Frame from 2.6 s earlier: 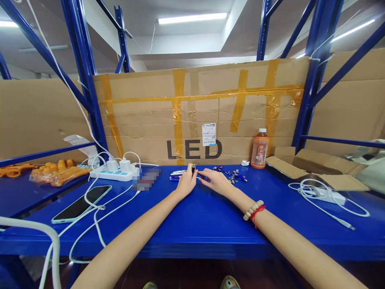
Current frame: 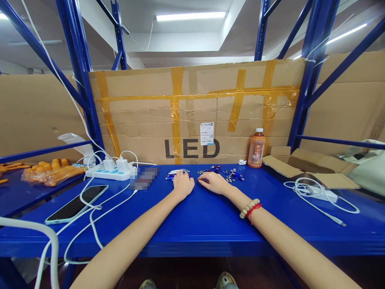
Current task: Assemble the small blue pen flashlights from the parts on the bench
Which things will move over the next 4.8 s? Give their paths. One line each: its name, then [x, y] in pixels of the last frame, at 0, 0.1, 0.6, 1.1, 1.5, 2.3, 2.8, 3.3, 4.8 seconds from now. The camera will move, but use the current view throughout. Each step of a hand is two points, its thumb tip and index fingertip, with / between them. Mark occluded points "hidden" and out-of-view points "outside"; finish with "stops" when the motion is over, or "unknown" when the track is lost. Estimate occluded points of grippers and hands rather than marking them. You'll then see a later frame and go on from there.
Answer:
blue pen flashlight barrel: hidden hidden hidden hidden hidden [230, 174] [224, 165] [200, 173] [200, 184]
left hand: [190, 178]/[187, 176] [189, 178]/[185, 175] [188, 178]/[180, 171] [190, 176]/[181, 170] [188, 173]/[180, 169] [195, 178]/[198, 180] [198, 176]/[200, 176] [199, 176]/[196, 175] [206, 188]/[198, 182]
right hand: [200, 181]/[198, 181] [200, 181]/[198, 181] [202, 180]/[199, 180] [206, 176]/[202, 177] [213, 173]/[210, 172] [232, 176]/[234, 174] [223, 167]/[224, 166] [200, 176]/[198, 171] [212, 178]/[211, 178]

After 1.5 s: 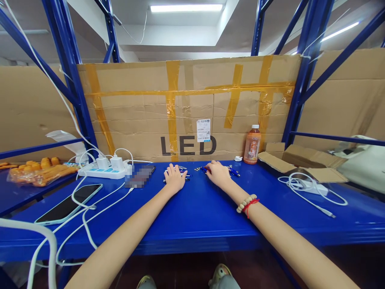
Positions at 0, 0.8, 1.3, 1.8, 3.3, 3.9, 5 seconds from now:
blue pen flashlight barrel: hidden [226, 171] [221, 162] [197, 170] [197, 181] [194, 172] [194, 170]
left hand: [185, 170]/[177, 166] [192, 175]/[195, 177] [195, 173]/[196, 173] [196, 172]/[192, 172] [203, 184]/[195, 179] [195, 174]/[198, 174] [196, 172]/[193, 174]
right hand: [209, 170]/[207, 168] [228, 172]/[230, 170] [220, 163]/[220, 162] [196, 173]/[195, 168] [209, 174]/[208, 174] [208, 174]/[207, 174] [198, 167]/[197, 167]

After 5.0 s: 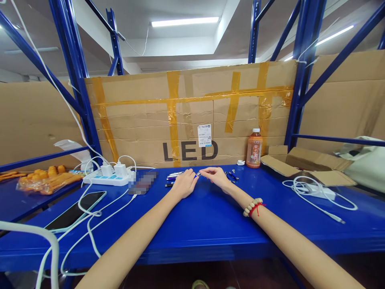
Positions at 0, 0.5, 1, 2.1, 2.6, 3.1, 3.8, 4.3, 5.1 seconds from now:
left hand: [198, 177]/[195, 179] [197, 177]/[195, 179] [198, 178]/[195, 180] [190, 175]/[194, 172] [188, 175]/[193, 173] [193, 175]/[194, 173] [191, 180]/[201, 179] [193, 178]/[204, 168] [197, 177]/[202, 169]
right hand: [200, 172]/[199, 172] [200, 174]/[199, 174] [199, 176]/[199, 176] [197, 176]/[193, 173] [196, 176]/[196, 177] [197, 175]/[196, 174] [205, 183]/[202, 182] [197, 183]/[199, 182] [200, 179]/[198, 178]

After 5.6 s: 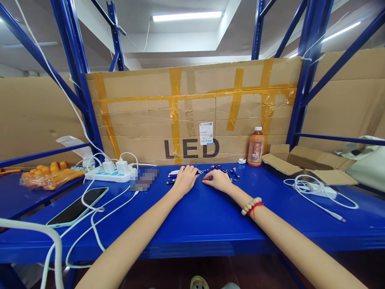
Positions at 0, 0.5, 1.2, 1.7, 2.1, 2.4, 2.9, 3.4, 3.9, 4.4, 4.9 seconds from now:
right hand: [203, 181]/[203, 182] [202, 168]/[201, 168] [201, 172]/[199, 174] [206, 178]/[202, 173] [203, 178]/[201, 173] [204, 177]/[202, 177] [203, 179]/[200, 178] [203, 180]/[204, 182] [203, 171]/[202, 172] [200, 174]/[200, 175] [205, 179]/[202, 172]

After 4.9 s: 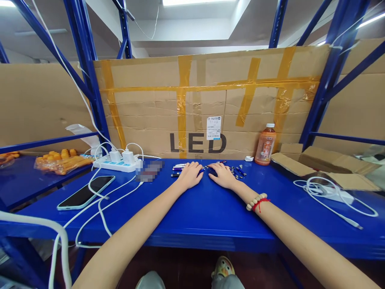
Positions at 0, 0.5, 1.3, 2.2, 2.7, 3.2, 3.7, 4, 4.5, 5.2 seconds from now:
small metal flashlight part: hidden hidden hidden hidden hidden hidden [239, 167] [232, 163] [219, 170] [217, 174]
right hand: [210, 174]/[207, 167] [209, 175]/[204, 168] [210, 176]/[211, 177] [207, 167]/[205, 167] [217, 162]/[215, 162] [240, 166]/[237, 164] [240, 166]/[238, 168] [233, 162]/[234, 163] [219, 169]/[223, 171] [218, 174]/[219, 174]

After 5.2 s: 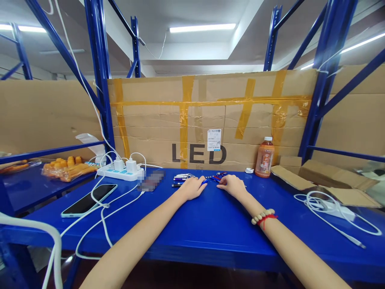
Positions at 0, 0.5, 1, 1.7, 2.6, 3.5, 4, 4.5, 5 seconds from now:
small metal flashlight part: [218, 185] [213, 185] [214, 187] [213, 186] [213, 188] [212, 188] [210, 172] [206, 175] [207, 178]
right hand: [218, 185]/[220, 185] [213, 185]/[216, 183] [213, 188]/[215, 185] [214, 189]/[210, 186] [213, 189]/[215, 188] [211, 189]/[210, 188] [211, 175]/[208, 173] [208, 178]/[205, 174] [209, 179]/[207, 177]

